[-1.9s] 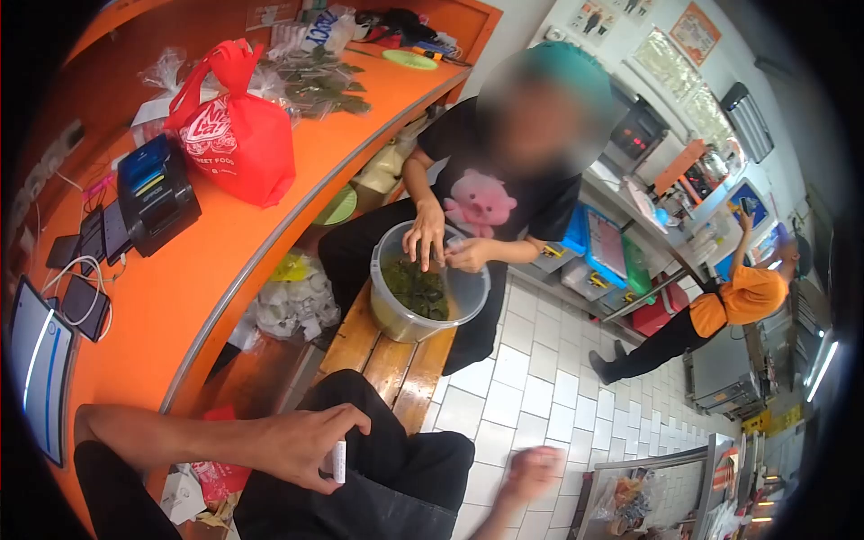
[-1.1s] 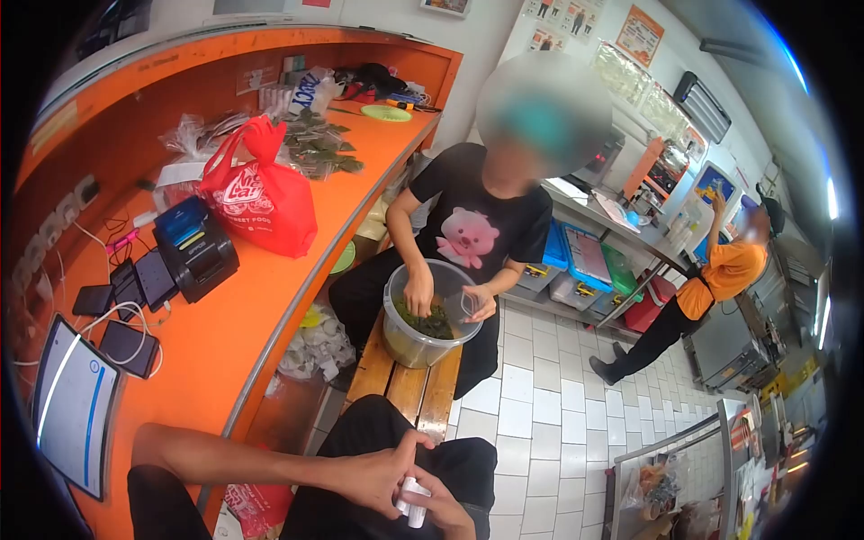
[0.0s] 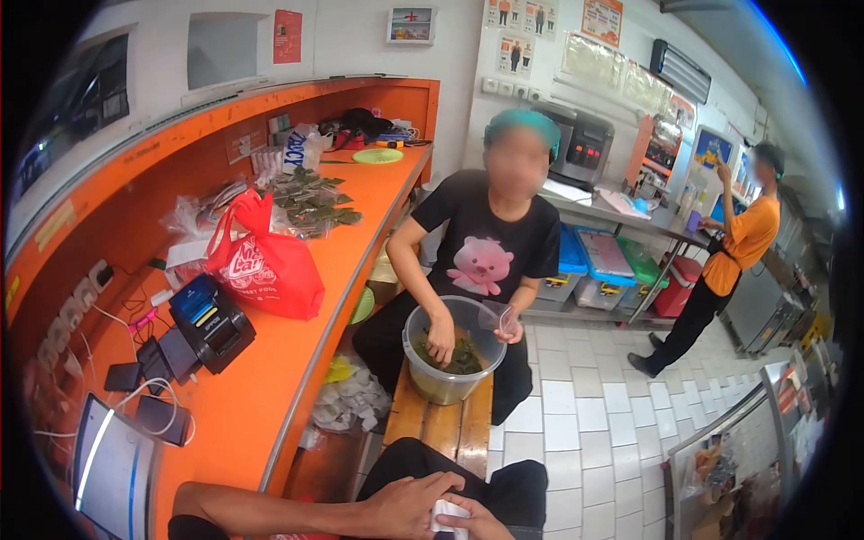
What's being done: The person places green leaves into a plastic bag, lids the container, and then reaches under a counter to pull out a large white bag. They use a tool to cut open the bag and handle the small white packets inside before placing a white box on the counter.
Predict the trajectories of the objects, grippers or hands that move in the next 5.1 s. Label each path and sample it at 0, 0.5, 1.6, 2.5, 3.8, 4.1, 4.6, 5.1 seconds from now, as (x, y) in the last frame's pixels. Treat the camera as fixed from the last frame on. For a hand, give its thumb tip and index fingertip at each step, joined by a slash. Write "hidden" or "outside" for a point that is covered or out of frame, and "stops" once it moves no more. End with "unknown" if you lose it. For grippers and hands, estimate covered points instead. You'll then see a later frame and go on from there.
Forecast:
curled white paper receipt: (450, 518) (445, 493) (457, 484) (471, 343) hidden hidden hidden hidden
left hand: (453, 525)/(469, 485) (446, 515)/(450, 478) (446, 501)/(474, 471) (423, 524)/(442, 507) (418, 531)/(447, 521) (417, 520)/(446, 512) (431, 530)/(444, 515) (431, 533)/(443, 517)
right hand: (445, 521)/(436, 503) (437, 507)/(430, 491) (440, 488)/(458, 468) (444, 526)/(452, 510) (449, 372)/(450, 375) (452, 380)/(444, 376) (457, 381)/(450, 372) (461, 381)/(462, 380)

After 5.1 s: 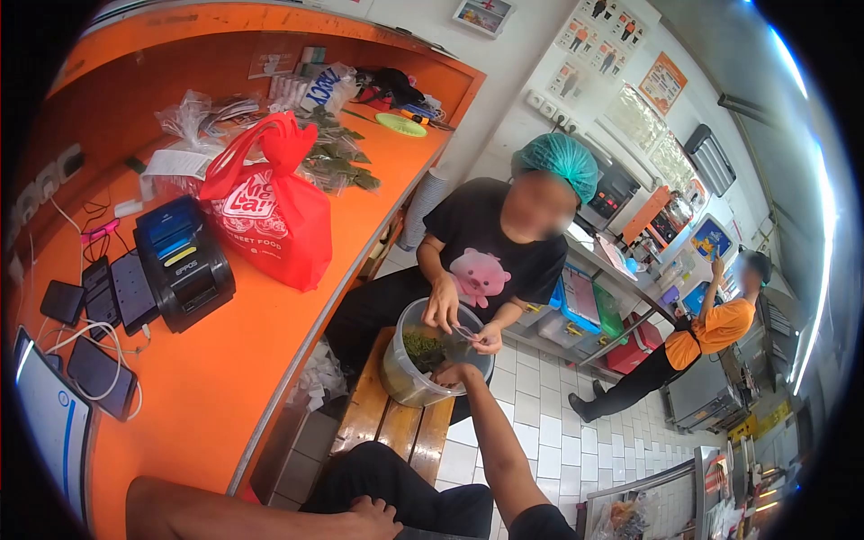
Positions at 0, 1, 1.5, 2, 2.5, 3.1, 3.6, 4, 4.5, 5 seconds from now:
curled white paper receipt: hidden hidden hidden (460, 355) (488, 376) (451, 495) (451, 491) (448, 481) (475, 463) (502, 473)
left hand: outside/(400, 527) outside/(396, 533) (368, 531)/(378, 519) (359, 506)/(373, 490) (400, 472)/(425, 439) (403, 492)/(418, 472) (418, 474)/(406, 458) (416, 457)/(396, 445) (423, 486)/(427, 471) (437, 480)/(440, 463)
right hand: (431, 387)/(429, 385) (426, 388)/(423, 383) (431, 380)/(422, 370) (458, 354)/(462, 343) (477, 379)/(492, 362) (445, 481)/(451, 457) (439, 485)/(445, 462) (435, 476)/(438, 459) (467, 468)/(469, 440) (480, 467)/(500, 457)

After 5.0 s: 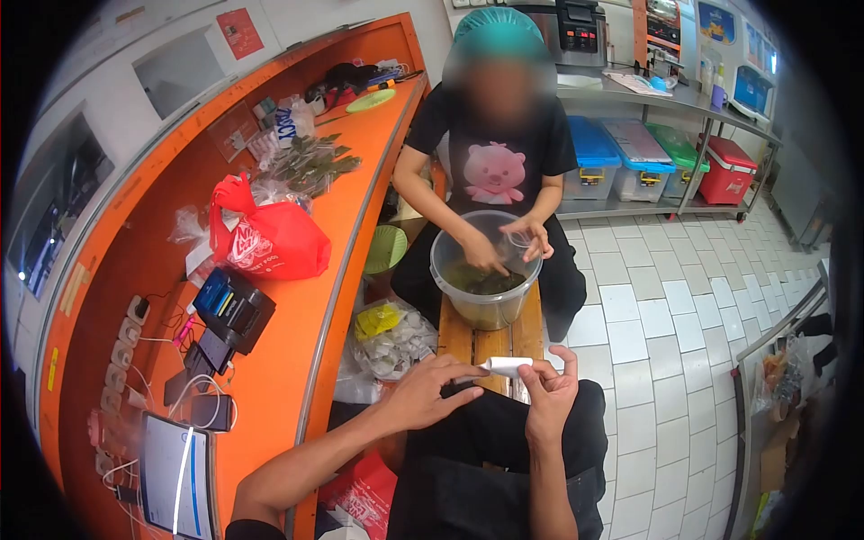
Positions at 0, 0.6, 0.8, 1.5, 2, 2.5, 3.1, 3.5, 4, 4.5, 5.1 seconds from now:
curled white paper receipt: (508, 366) (457, 371) (456, 381) (470, 352) (468, 362) (498, 377) (533, 382) (479, 457) (464, 428) (482, 445) (546, 432)
left hand: (476, 393)/(482, 374) (447, 346)/(455, 343) (444, 345)/(456, 346) (432, 355)/(457, 336) (471, 383)/(461, 332) (487, 420)/(499, 356) (480, 459)/(470, 339) (468, 432)/(502, 382) (487, 434)/(483, 379) (473, 457)/(458, 450) (478, 492)/(463, 489)
right hand: (522, 367)/(550, 348) (471, 398)/(494, 370) (475, 391)/(488, 365) (511, 405)/(521, 348) (483, 405)/(511, 352) (541, 385)/(548, 342) (588, 431)/(590, 358) (512, 477)/(561, 417) (493, 484)/(521, 419) (579, 444)/(547, 394) (642, 396)/(623, 362)

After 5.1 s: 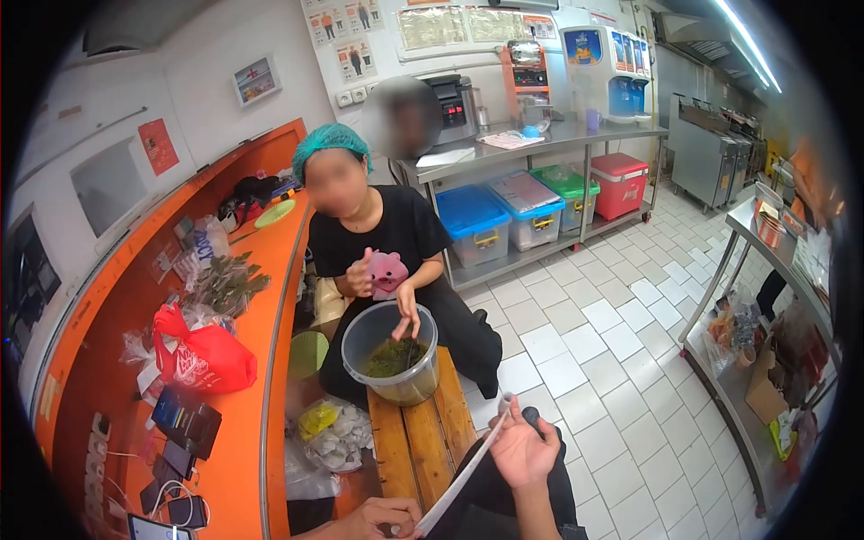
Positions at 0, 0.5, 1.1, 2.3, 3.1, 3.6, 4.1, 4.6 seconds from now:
curled white paper receipt: (463, 472) (502, 454) (475, 423) (404, 474) (384, 483) (411, 447) (438, 430) (372, 474)
left hand: (425, 535)/(408, 534) (430, 519)/(430, 503) (431, 495)/(439, 492) (408, 480)/(407, 456) (374, 468)/(344, 435) (383, 485)/(365, 464) (396, 516)/(417, 501) (351, 447)/(380, 433)
right hand: (547, 420)/(518, 398) (598, 410)/(578, 386) (481, 432)/(500, 405) (425, 486)/(445, 476) (422, 504)/(442, 496) (465, 438)/(486, 406) (474, 381)/(500, 356) (385, 457)/(373, 428)

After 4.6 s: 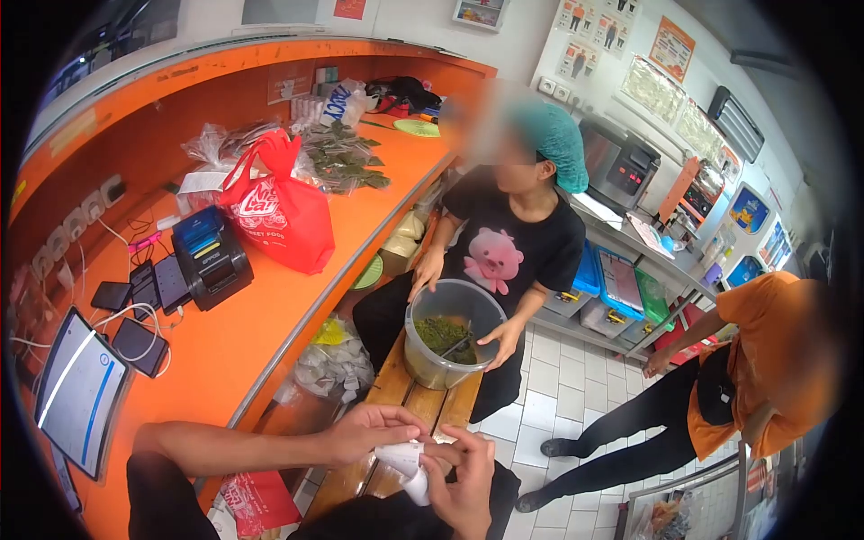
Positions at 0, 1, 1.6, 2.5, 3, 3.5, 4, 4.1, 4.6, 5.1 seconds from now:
curled white paper receipt: (406, 466) (410, 459) (418, 457) (405, 440) (386, 440) (382, 431) (410, 471) (412, 482) (429, 505) (488, 535)
left hand: (409, 432)/(434, 428) (420, 474)/(425, 448) (425, 470)/(433, 449) (405, 446)/(420, 428) (379, 436)/(400, 417) (378, 434)/(396, 403) (403, 465)/(422, 460) (404, 473)/(419, 472) (393, 485)/(398, 487) (379, 418)/(379, 414)
right hand: (428, 456)/(447, 428) (446, 516)/(507, 446) (442, 463)/(484, 434) (419, 443)/(448, 433) (400, 448)/(427, 452) (390, 463)/(422, 444) (406, 513)/(450, 500) (399, 524)/(447, 514) (453, 520)/(484, 519) (501, 523)/(527, 523)

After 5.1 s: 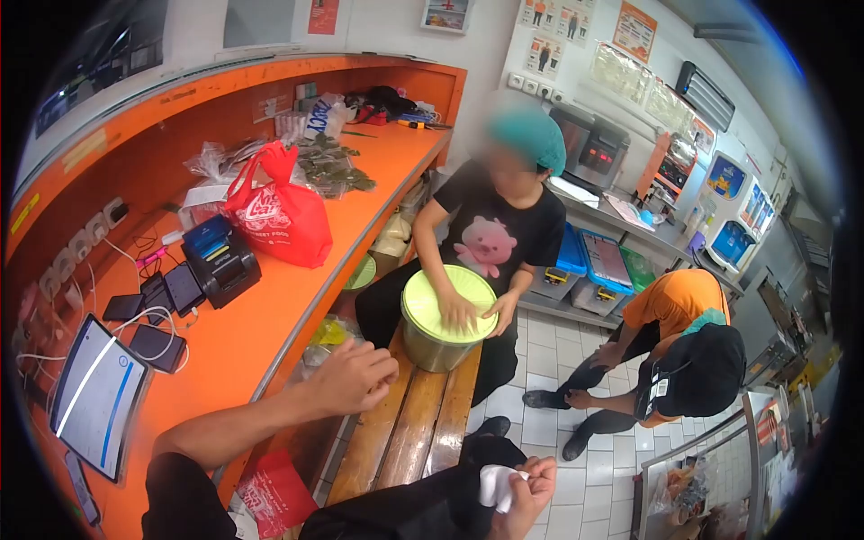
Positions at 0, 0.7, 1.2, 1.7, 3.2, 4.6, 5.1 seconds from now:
curled white paper receipt: (499, 487) (449, 466) (410, 448) (412, 447) (428, 434) (436, 438) (445, 466)
left hand: (386, 382)/(386, 376) (377, 477)/(392, 451) (428, 458)/(439, 439) (408, 444)/(420, 435) (393, 385)/(398, 377) (434, 430)/(451, 428) (434, 464)/(454, 458)
right hand: (510, 473)/(535, 471) (450, 512)/outside (423, 445)/(430, 425) (436, 456)/(444, 427) (476, 481)/(501, 453) (441, 461)/(480, 424) (496, 458)/(526, 426)

